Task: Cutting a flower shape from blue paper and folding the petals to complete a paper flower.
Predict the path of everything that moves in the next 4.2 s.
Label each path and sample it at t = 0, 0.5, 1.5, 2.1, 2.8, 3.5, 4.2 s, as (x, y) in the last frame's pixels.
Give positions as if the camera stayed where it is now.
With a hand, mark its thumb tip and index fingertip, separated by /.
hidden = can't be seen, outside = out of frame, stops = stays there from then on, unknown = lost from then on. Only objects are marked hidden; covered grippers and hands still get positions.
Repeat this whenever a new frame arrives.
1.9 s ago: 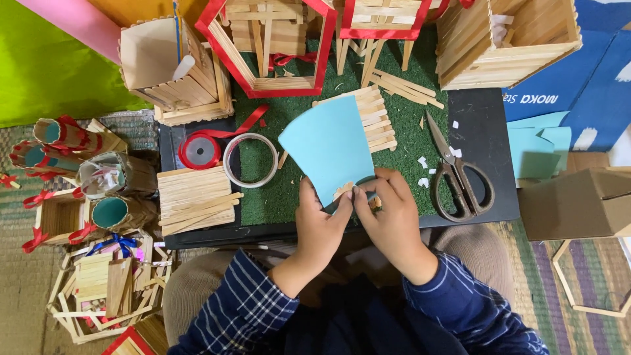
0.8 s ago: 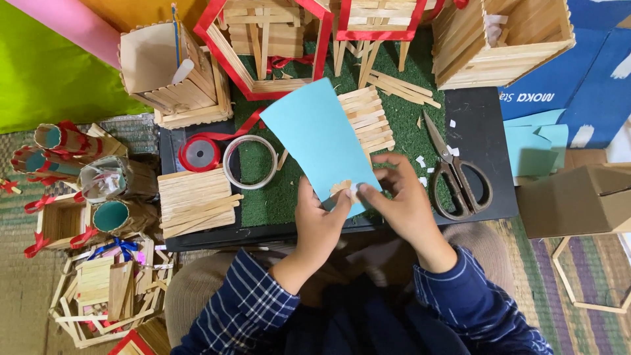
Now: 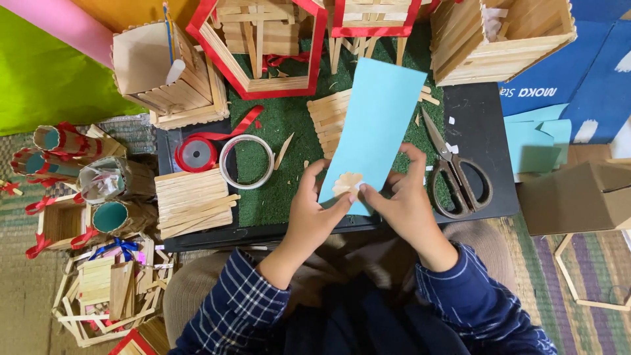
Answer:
light blue paper sheet with wooden flower: (373, 135) (374, 143) (369, 139) (365, 144) (389, 164) (374, 202) (374, 208)
left hand: (352, 196)/(332, 162) (352, 199)/(334, 164) (345, 196)/(324, 162) (339, 196)/(326, 169) (353, 190)/(352, 181) (339, 185)/(344, 185) (337, 186)/(346, 189)
right hand: (361, 188)/(393, 145) (356, 192)/(397, 143) (374, 183)/(388, 148) (355, 200)/(354, 180) (359, 206)/(359, 190) (348, 206)/(350, 189) (352, 209)/(355, 202)

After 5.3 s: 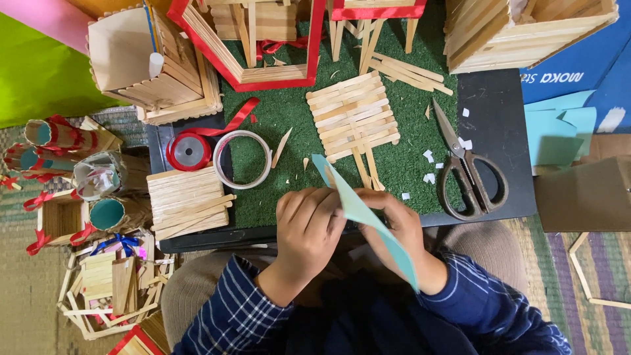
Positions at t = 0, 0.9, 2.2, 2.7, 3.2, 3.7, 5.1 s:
light blue paper sheet with wooden flower: (365, 215) (376, 205) (354, 206) (392, 174) (347, 202) (360, 203) (342, 201)
left hand: (333, 194)/(344, 197) (334, 187)/(343, 193) (338, 189)/(338, 191) (347, 190)/(347, 187) (342, 195)/(339, 193) (338, 196)/(343, 196) (337, 198)/(337, 199)
right hand: (360, 215)/(355, 203) (355, 206)/(357, 207) (357, 210)/(351, 200) (358, 206)/(362, 186) stops

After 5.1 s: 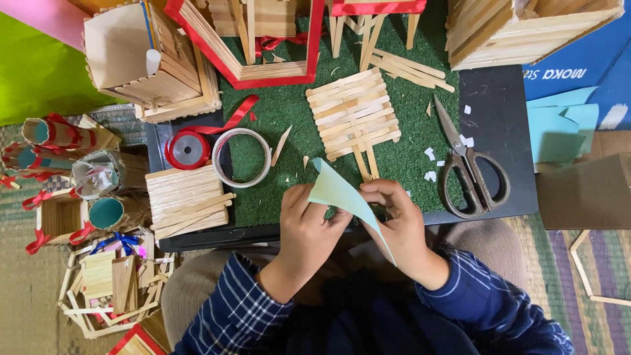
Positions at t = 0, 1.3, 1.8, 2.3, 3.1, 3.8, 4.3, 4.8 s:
light blue paper sheet with wooden flower: (343, 197) (380, 148) (374, 153) (368, 165) (383, 142) (374, 145) (397, 116) (393, 122)
left hand: (339, 195)/(339, 196) (344, 187)/(347, 183) (346, 187)/(348, 184) (345, 188)/(346, 187) (346, 187)/(346, 182) (335, 189)/(340, 191) (263, 152)/(271, 148) (339, 182)/(321, 137)
right hand: (357, 211)/(363, 186) (360, 200)/(373, 177) (361, 200)/(373, 176) (361, 201)/(371, 181) (361, 198)/(374, 173) (355, 203)/(367, 181) (379, 176)/(395, 152) (374, 181)/(392, 152)

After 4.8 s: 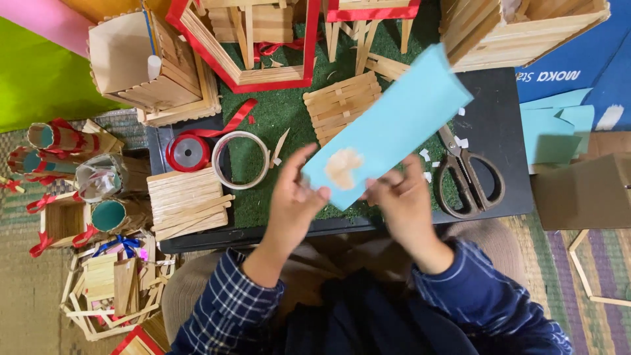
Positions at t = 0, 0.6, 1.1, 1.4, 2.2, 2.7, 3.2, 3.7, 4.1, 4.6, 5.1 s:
light blue paper sheet with wooden flower: (388, 126) (262, 109) (273, 119) (315, 139) (328, 145) stops
small wooden petal piece: hidden (402, 193) hidden hidden (357, 192) (355, 192) (350, 195) (346, 200) (345, 194) (351, 197) (349, 198)
left hand: (335, 184)/(319, 141) (294, 166)/(269, 143) (302, 169)/(281, 137) (325, 180)/(296, 150) (359, 203)/(354, 188) (350, 200)/(345, 194) (347, 203)/(337, 183) (347, 204)/(341, 184) (341, 195)/(334, 182) (342, 197)/(337, 186) (347, 199)/(342, 192)
right hand: (372, 183)/(388, 155) (395, 155)/(390, 147) (379, 189)/(382, 181) (382, 191)/(386, 188) (360, 196)/(357, 187) (361, 193)/(354, 184) (361, 197)/(353, 192) (357, 199)/(349, 195) (357, 197)/(349, 188) (360, 194)/(351, 191) (361, 194)/(351, 193)

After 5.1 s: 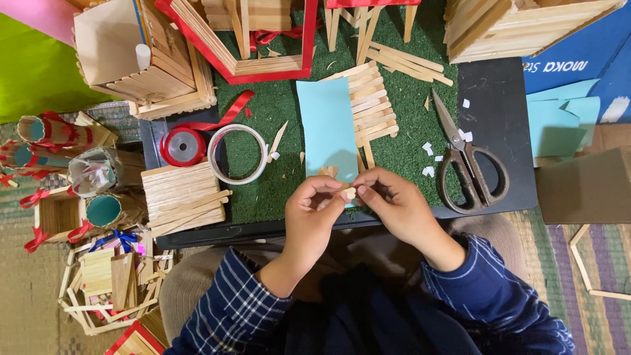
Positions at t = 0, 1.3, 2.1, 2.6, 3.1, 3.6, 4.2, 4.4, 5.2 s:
light blue paper sheet with wooden flower: (327, 140) (331, 143) (353, 131) (355, 133) (358, 136) (368, 141) (386, 153) (383, 149) (371, 147)
small wooden petal piece: (349, 193) (352, 175) (351, 182) (352, 180) (351, 181) (352, 184) stops
left hand: (347, 195)/(342, 188) (315, 170)/(308, 163) (336, 175)/(320, 146) (337, 176)/(322, 147) (343, 183)/(326, 150) (345, 189)/(334, 157) (347, 193)/(350, 165) (348, 192)/(349, 164) (345, 193)/(337, 166)
right hand: (361, 190)/(351, 189) (358, 175)/(356, 177) (361, 177)/(365, 186) (360, 178)/(364, 185) (359, 179)/(361, 185) (359, 183)/(363, 186) stops

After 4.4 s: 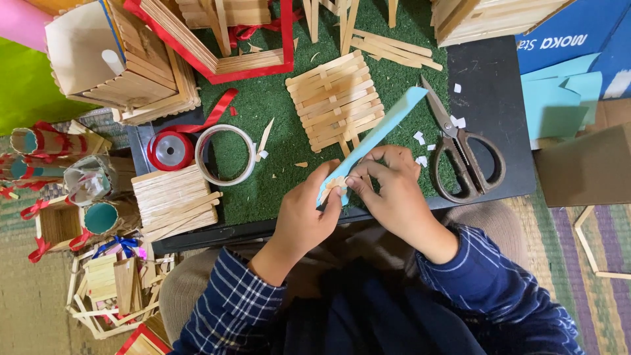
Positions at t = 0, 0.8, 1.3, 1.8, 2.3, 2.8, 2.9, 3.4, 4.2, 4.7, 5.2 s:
light blue paper sheet with wooden flower: (373, 141) (360, 140) (332, 130) (320, 138) (312, 135) (306, 135) (303, 133) (334, 132) (322, 140) (304, 140) (316, 146)
left hand: (338, 188)/(337, 159) (336, 188)/(326, 161) (339, 191)/(321, 162) (338, 193)/(323, 166) (334, 190)/(317, 166) (339, 187)/(322, 164) (334, 184)/(317, 163) (337, 187)/(315, 164) (339, 186)/(322, 165) (334, 192)/(321, 168) (341, 202)/(334, 176)
right hand: (351, 181)/(356, 184) (347, 181)/(354, 182) (353, 183)/(352, 182) (348, 184)/(348, 170) (353, 177)/(354, 153) (358, 171)/(359, 153) (357, 172)/(348, 163) (346, 177)/(347, 172) (349, 175)/(350, 174) (350, 182)/(352, 153) (354, 183)/(362, 153)

